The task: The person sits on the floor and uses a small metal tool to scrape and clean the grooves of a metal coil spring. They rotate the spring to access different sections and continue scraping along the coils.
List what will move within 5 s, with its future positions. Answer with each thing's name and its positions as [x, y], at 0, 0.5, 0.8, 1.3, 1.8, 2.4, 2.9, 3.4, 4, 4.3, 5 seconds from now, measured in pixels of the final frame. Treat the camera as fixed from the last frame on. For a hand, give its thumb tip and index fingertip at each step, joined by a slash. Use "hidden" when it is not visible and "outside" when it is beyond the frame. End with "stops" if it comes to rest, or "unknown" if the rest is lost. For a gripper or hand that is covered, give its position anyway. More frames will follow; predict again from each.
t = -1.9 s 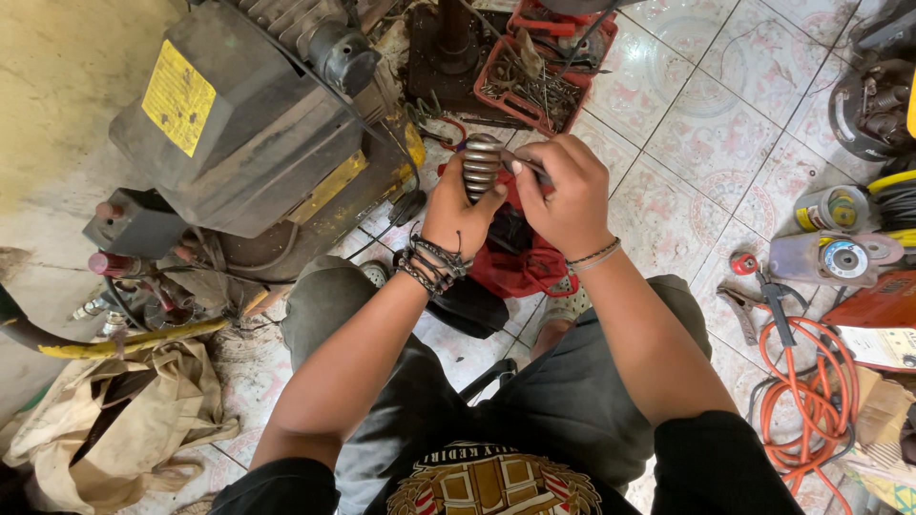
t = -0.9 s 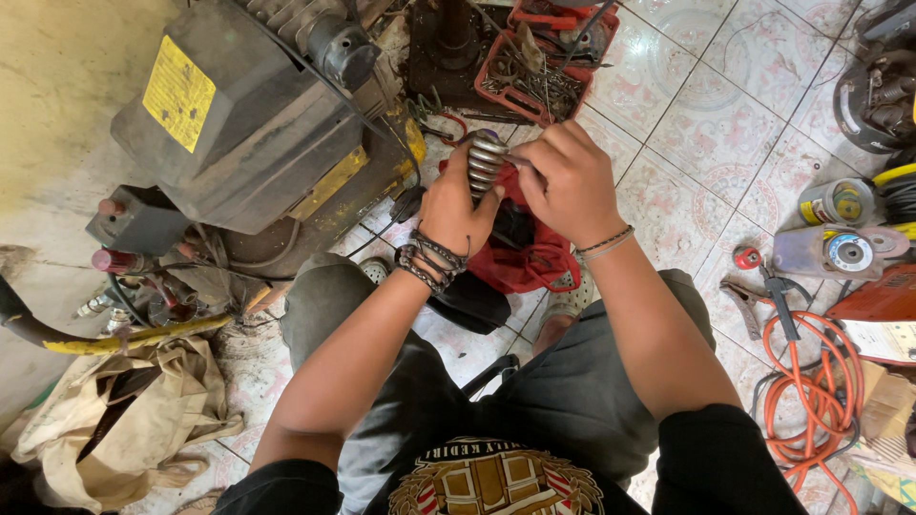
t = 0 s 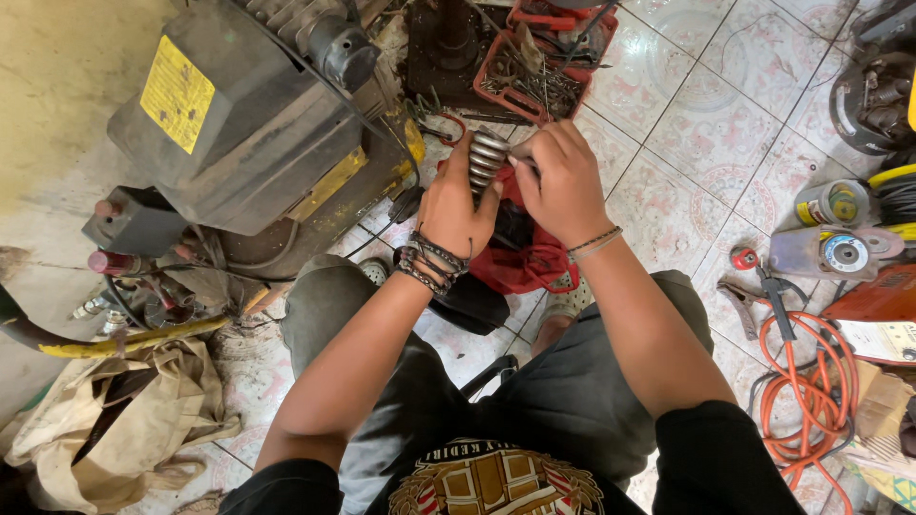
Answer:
metal coil spring: [484, 164] [484, 162] [482, 162] [478, 180] [483, 183] [482, 195] [487, 193] [487, 193] [476, 166] stops
folded dark sandpaper strip: [521, 159] [522, 158] [526, 156] [522, 153] [524, 151] [535, 150] [540, 151] [537, 146] [550, 141] [551, 145] [527, 174]
left hand: [496, 182]/[466, 132] [499, 179]/[467, 132] [506, 176]/[477, 140] [505, 177]/[492, 160] [513, 181]/[505, 172] [498, 165]/[502, 170] [491, 158]/[507, 170] [492, 161]/[509, 170] [495, 163]/[490, 161] [489, 162]/[485, 154] [511, 172]/[475, 150]
right hand: [513, 152]/[520, 155] [511, 152]/[516, 151] [516, 148]/[525, 143] [516, 146]/[517, 151] [519, 147]/[520, 149] [529, 144]/[532, 146] [529, 145]/[532, 142] [535, 144]/[536, 142] [556, 135]/[558, 138] [554, 137]/[562, 143] [521, 168]/[524, 167]

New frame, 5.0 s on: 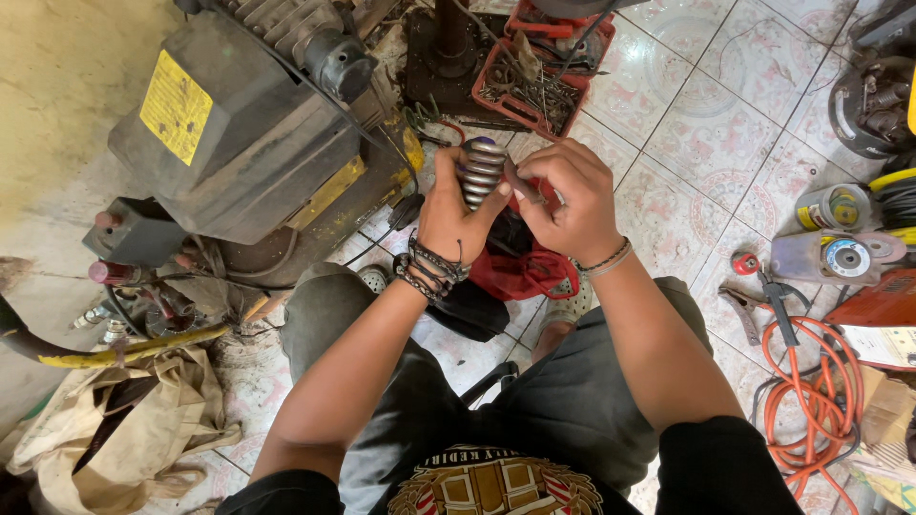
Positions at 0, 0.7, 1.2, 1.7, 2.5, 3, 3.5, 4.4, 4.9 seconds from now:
folded dark sandpaper strip: [522, 185] [507, 176] [527, 169] [507, 178] [542, 161] [535, 173] [517, 187] [524, 169] [513, 178]
left hand: [507, 182]/[472, 160] [502, 191]/[480, 176] [507, 189]/[481, 171] [497, 194]/[473, 169] [502, 188]/[475, 167] [512, 182]/[476, 158] [502, 174]/[474, 156] [494, 173]/[474, 162] [486, 173]/[471, 160]
right hand: [517, 178]/[519, 177] [508, 169]/[513, 167] [526, 159]/[529, 166] [501, 170]/[515, 172] [532, 149]/[541, 153] [519, 172]/[526, 170] [521, 181]/[524, 175] [517, 165]/[504, 148] [501, 166]/[498, 153]

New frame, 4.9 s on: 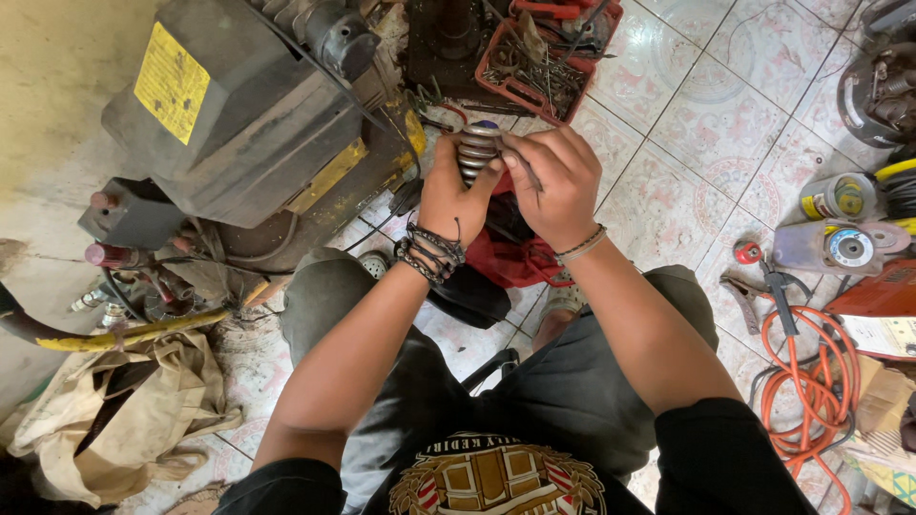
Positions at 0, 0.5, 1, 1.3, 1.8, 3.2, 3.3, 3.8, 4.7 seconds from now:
left hand: [492, 157]/[476, 144] [505, 166]/[469, 142] [502, 171]/[470, 145] [493, 175]/[466, 144] [499, 178]/[472, 143] [512, 184]/[493, 183] [506, 178]/[484, 174] [509, 175]/[484, 174] [505, 177]/[483, 166]
right hand: [509, 149]/[505, 136] [521, 147]/[518, 137] [510, 147]/[516, 148] [503, 152]/[505, 153] [511, 153]/[517, 153] [511, 162]/[519, 158] [510, 158]/[525, 157] [507, 149]/[516, 149] [507, 152]/[515, 153]

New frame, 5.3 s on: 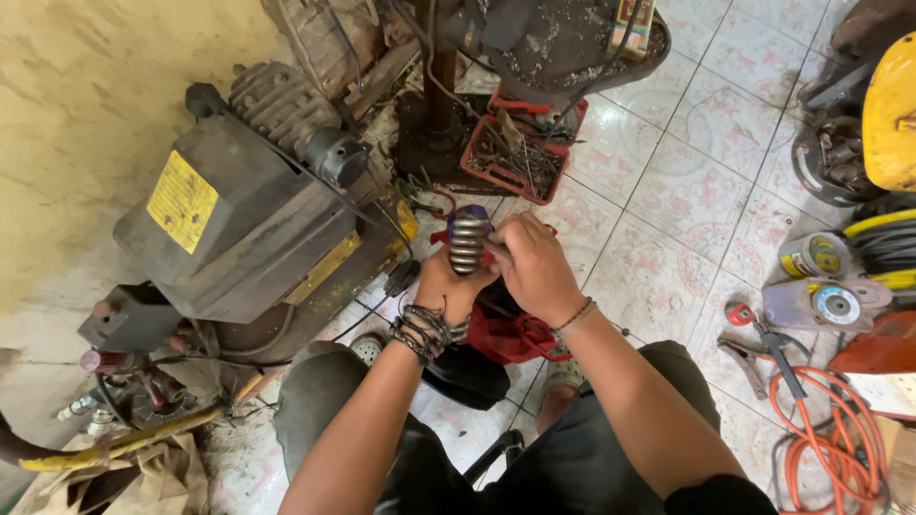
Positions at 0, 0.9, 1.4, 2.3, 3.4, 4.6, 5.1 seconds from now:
metal coil spring: [467, 250] [471, 249] [478, 258] [473, 243] [474, 246] [447, 234] [463, 243]
folded dark sandpaper strip: [497, 246] [499, 246] [501, 245] [503, 236] [500, 235] [614, 183] [589, 210]
left hand: [498, 261]/[476, 257] [497, 269]/[483, 262] [499, 260]/[484, 246] [500, 256]/[483, 248] [486, 249]/[476, 240] [474, 241]/[460, 229] [485, 256]/[476, 248]
right hand: [487, 246]/[494, 243] [492, 244]/[500, 247] [497, 244]/[505, 245] [499, 233]/[505, 234] [494, 234]/[498, 235] [621, 181]/[630, 192] [590, 208]/[607, 204]

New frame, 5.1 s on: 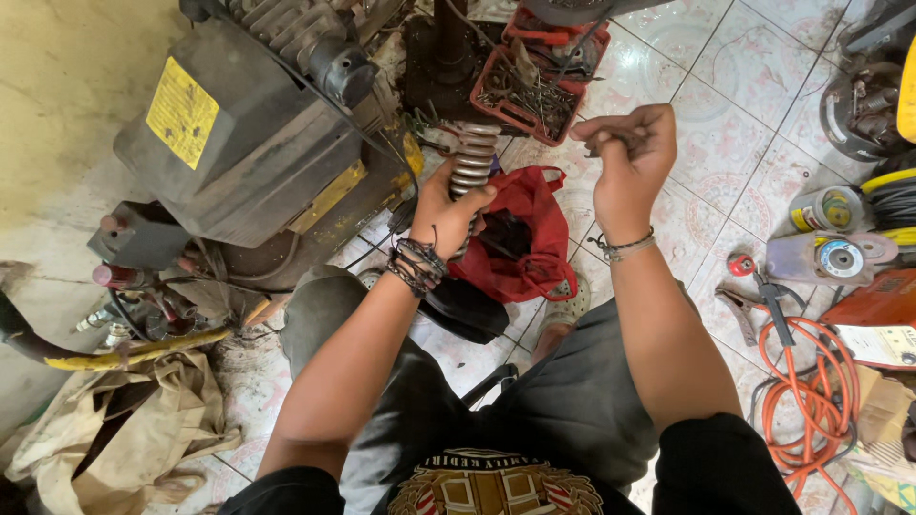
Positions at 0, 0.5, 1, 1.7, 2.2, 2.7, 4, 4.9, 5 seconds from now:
metal coil spring: [471, 172] [480, 176] [481, 172] [441, 158] [463, 161] [470, 166] [477, 165] [460, 173] [460, 174]
folded dark sandpaper strip: [604, 137] [552, 148] [560, 142] [563, 160] [513, 162] [530, 171] [520, 166] [533, 172] [524, 174]
left hand: [492, 186]/[483, 178] [497, 194]/[486, 184] [501, 187]/[472, 174] [467, 169]/[439, 158] [486, 175]/[458, 158] [491, 179]/[463, 162] [491, 179]/[470, 152] [489, 176]/[478, 166] [489, 180]/[480, 167]
right hand: [606, 136]/[624, 131] [551, 144]/[539, 141] [551, 144]/[568, 125] [562, 169]/[559, 158] [525, 174]/[528, 177] [509, 174]/[515, 155] [510, 159]/[508, 152] [533, 149]/[531, 147] [533, 152]/[532, 150]

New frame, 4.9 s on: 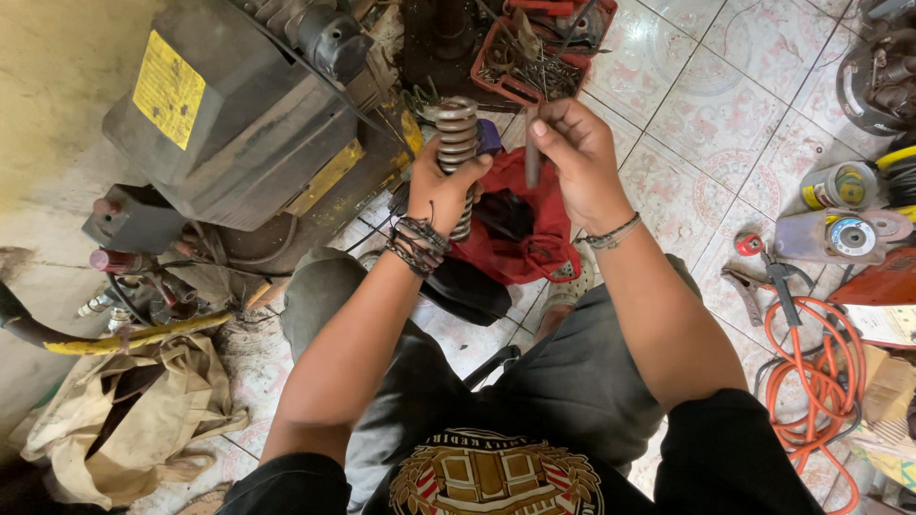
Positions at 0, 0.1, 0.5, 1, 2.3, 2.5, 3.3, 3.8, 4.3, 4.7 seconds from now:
folded dark sandpaper strip: [532, 149] [524, 151] [512, 145] [513, 143] [519, 145] [519, 143] [511, 150] stops
left hand: [488, 154]/[476, 145] [488, 158]/[479, 146] [501, 165]/[491, 147] [490, 162]/[479, 142] [475, 149]/[465, 141] [482, 149]/[466, 132] [476, 149]/[460, 133] stops
right hand: [533, 125]/[531, 123] [533, 128]/[532, 126] [526, 133]/[529, 130] [500, 154]/[505, 149] [505, 157]/[501, 143] [510, 150]/[508, 146] [507, 155]/[508, 149] [527, 141]/[520, 138] [532, 144]/[521, 140] [530, 157]/[520, 142]

